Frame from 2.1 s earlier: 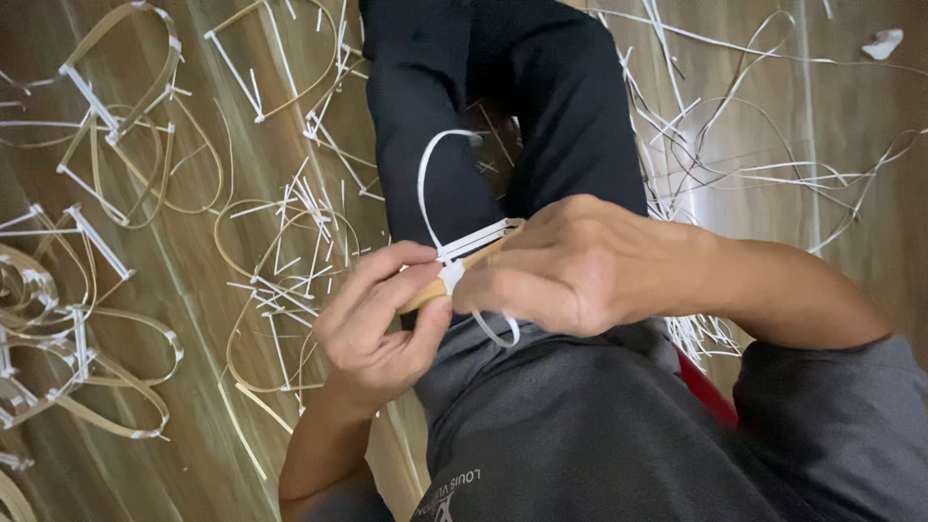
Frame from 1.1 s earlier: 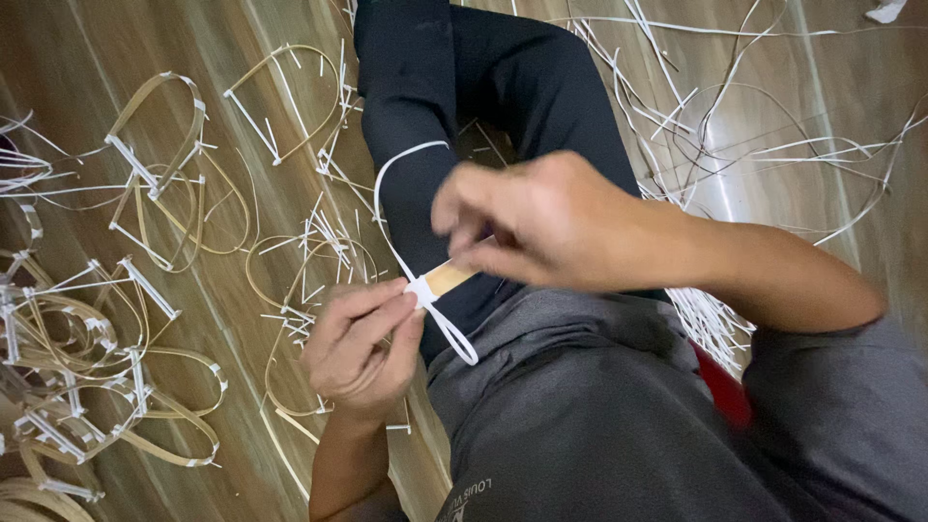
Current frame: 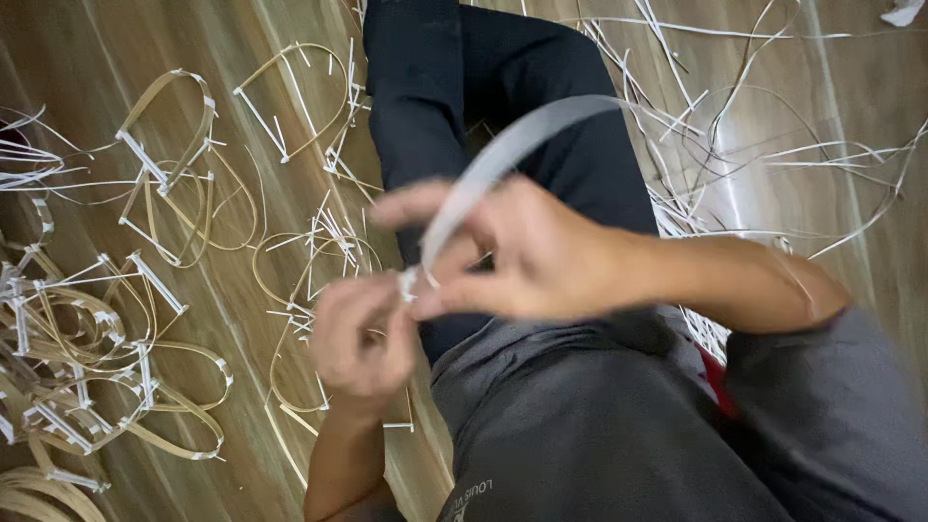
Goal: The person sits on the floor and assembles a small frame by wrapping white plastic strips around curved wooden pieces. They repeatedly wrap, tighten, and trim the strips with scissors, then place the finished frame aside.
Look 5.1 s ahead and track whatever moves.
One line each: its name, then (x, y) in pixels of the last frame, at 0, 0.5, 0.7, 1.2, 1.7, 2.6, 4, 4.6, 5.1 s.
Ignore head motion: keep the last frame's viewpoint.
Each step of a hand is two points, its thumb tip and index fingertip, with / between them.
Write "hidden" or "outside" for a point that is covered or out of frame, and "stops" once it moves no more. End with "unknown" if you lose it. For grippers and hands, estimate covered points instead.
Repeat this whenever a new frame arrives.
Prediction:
curved wooden frame with white crossbars: (412, 283) (449, 258) (452, 262) (443, 254) (441, 265) (440, 262) (397, 292) (420, 333) (426, 334)
white plastic wrapping strip: (478, 174) (468, 433) (421, 399) (489, 330) (469, 357) (479, 253) hidden (335, 420) outside
left hand: (404, 299)/(392, 283) (405, 288)/(404, 270) (406, 299)/(405, 276) (422, 273)/(403, 257) (420, 275)/(403, 261) (424, 299)/(404, 272) unknown
right hand: (443, 299)/(406, 235) (470, 326)/(468, 314) (460, 318)/(459, 304) (536, 332)/(496, 299) (415, 211)/(416, 170) (415, 367)/(382, 340) (430, 269)/(413, 257) (426, 327)/(397, 291) (428, 344)/(405, 312)

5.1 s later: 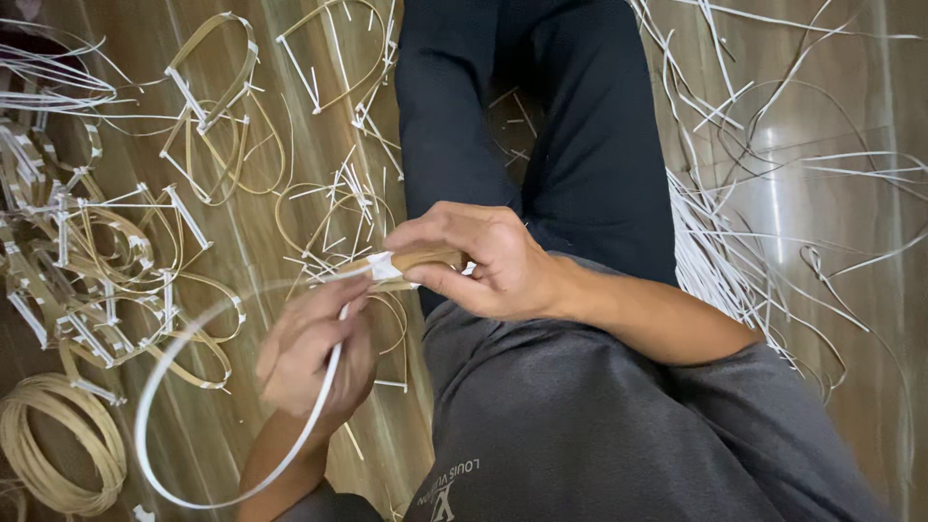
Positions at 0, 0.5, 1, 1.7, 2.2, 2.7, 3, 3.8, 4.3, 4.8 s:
curved wooden frame with white crossbars: (410, 264) (403, 274) (402, 281) (389, 298) (390, 304) (385, 293) (404, 288) (414, 288) (424, 291) (414, 280)
white plastic wrapping strip: (145, 428) (134, 445) (167, 432) (278, 415) (234, 405) (375, 354) (405, 298) (315, 382) (324, 427) (325, 408)
left hand: (367, 292)/(354, 309) (372, 318)/(356, 329) (374, 316)/(370, 323) (378, 343)/(374, 334) (362, 335)/(366, 312) (226, 193)/(230, 178) (353, 287)/(352, 274) (390, 299)/(386, 295) (403, 313)/(397, 304) (399, 295)/(394, 291)
right hand: (412, 275)/(393, 238) (413, 285)/(388, 253) (412, 292)/(389, 268) (403, 310)/(379, 285) (408, 314)/(386, 290) (427, 302)/(408, 284) (436, 301)/(418, 287) (444, 287)/(418, 277) (440, 278)/(401, 276) (417, 263)/(381, 247)

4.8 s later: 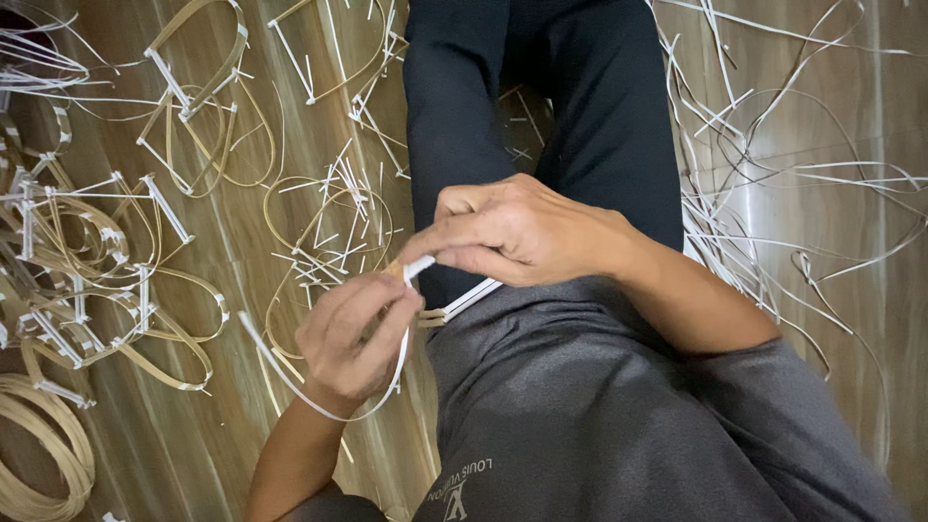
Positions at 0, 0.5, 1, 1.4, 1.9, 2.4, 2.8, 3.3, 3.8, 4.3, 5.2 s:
curved wooden frame with white crossbars: (435, 283) (457, 235) (453, 240) (449, 237) (446, 233) (260, 285) (379, 322) (403, 350) (409, 337) (401, 329) (394, 375)
white plastic wrapping strip: (341, 418) (358, 402) (365, 418) (386, 423) (382, 419) (316, 348) (458, 344) (482, 366) (457, 400) (473, 351) (512, 326)
left hand: (415, 297)/(413, 294) (412, 295)/(410, 293) (420, 317)/(414, 317) (384, 314)/(381, 290) (392, 265)/(383, 247) (311, 235)/(327, 230) (467, 273)/(475, 254) (499, 296)/(518, 275) (509, 318)/(511, 290) (482, 335)/(478, 329) (513, 355)/(505, 354)
right hand: (440, 265)/(403, 248) (435, 297)/(426, 272) (412, 300)/(418, 304) (410, 302)/(416, 307) (419, 304)/(430, 309) (586, 186)/(567, 176) (488, 262)/(459, 242) (510, 302)/(482, 277) (530, 315)/(507, 301) stops

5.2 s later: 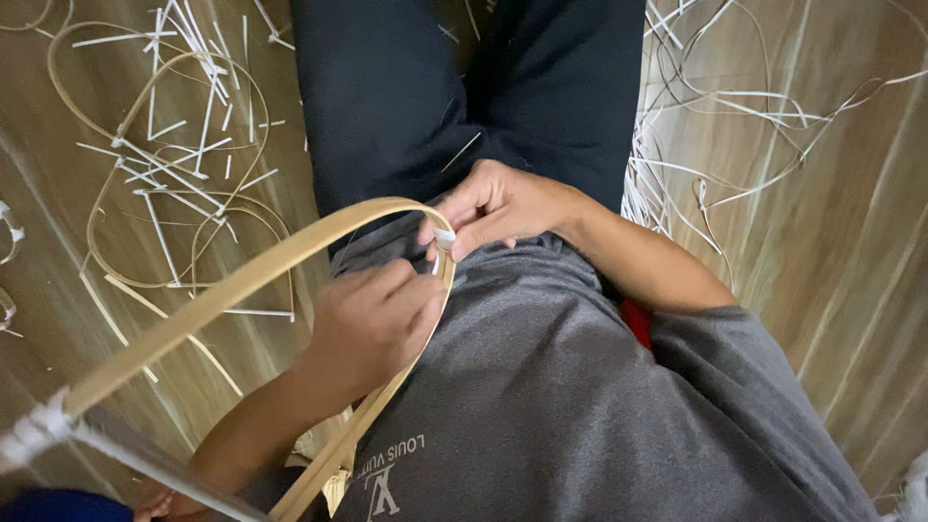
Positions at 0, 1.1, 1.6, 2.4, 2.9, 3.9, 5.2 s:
white plastic wrapping strip: (436, 265) (438, 262) (441, 280) (352, 282) (329, 355) (448, 255) (453, 268)
left hand: (436, 299)/(428, 300) (455, 275)/(454, 256) (445, 303)/(440, 301) (272, 305)/(294, 285) outside (451, 285)/(455, 260) (458, 286)/(456, 277)
right hand: (453, 250)/(422, 236) (464, 264)/(431, 249) (464, 268)/(430, 253) (465, 266)/(429, 251) (467, 260)/(431, 245) (461, 270)/(426, 254) (462, 270)/(426, 258)

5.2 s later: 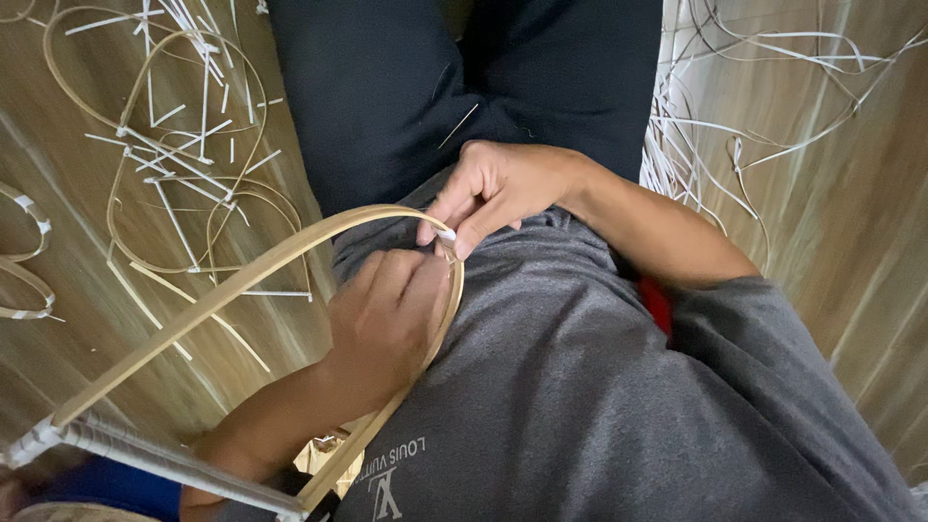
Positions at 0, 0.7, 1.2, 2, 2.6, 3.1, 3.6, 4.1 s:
white plastic wrapping strip: (447, 254) (449, 264) (447, 252) (443, 250) (449, 226) (421, 320) (422, 335) (321, 144)
left hand: (453, 272)/(449, 263) (445, 284)/(441, 275) (457, 283)/(455, 254) (456, 262)/(448, 256) (452, 247)/(446, 233) (443, 225)/(435, 206) (438, 240)/(428, 220) (144, 198)/(117, 176)

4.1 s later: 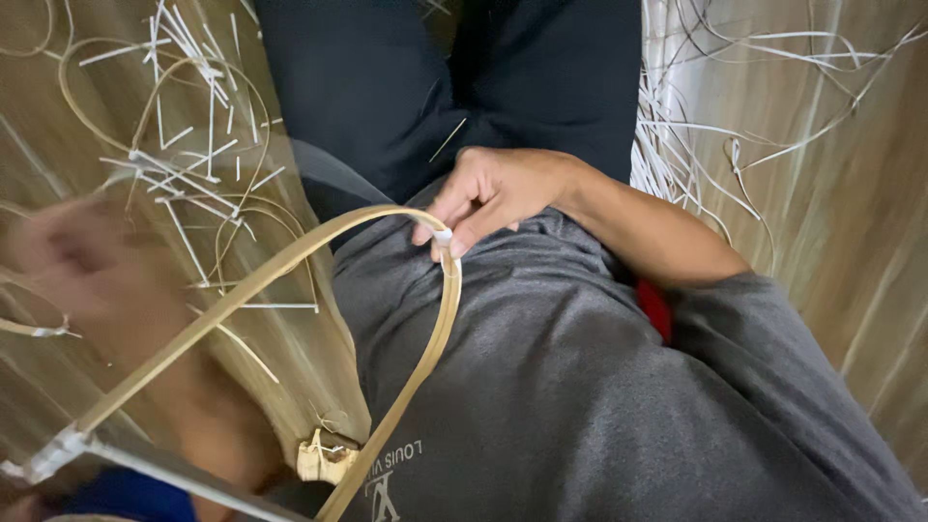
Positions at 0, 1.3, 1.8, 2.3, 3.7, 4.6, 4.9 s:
curved wooden frame with white crossbars: (276, 331) (282, 337) (275, 317) (298, 331) (67, 166) (353, 65) (350, 67)
white plastic wrapping strip: (319, 162) (313, 137) (349, 117) (305, 258) hidden (402, 184) (399, 178)
left hand: (152, 221)/(127, 201) (411, 219)/(399, 209) (414, 223)/(407, 217) (416, 219)/(404, 221) outside (462, 156)/(462, 149) (463, 150)/(464, 144)
right hand: (458, 250)/(420, 238) (452, 255)/(418, 243) (433, 245)/(424, 245) (438, 253)/(416, 257) (634, 123)/(631, 126) (596, 125)/(608, 88) (606, 140)/(617, 117)

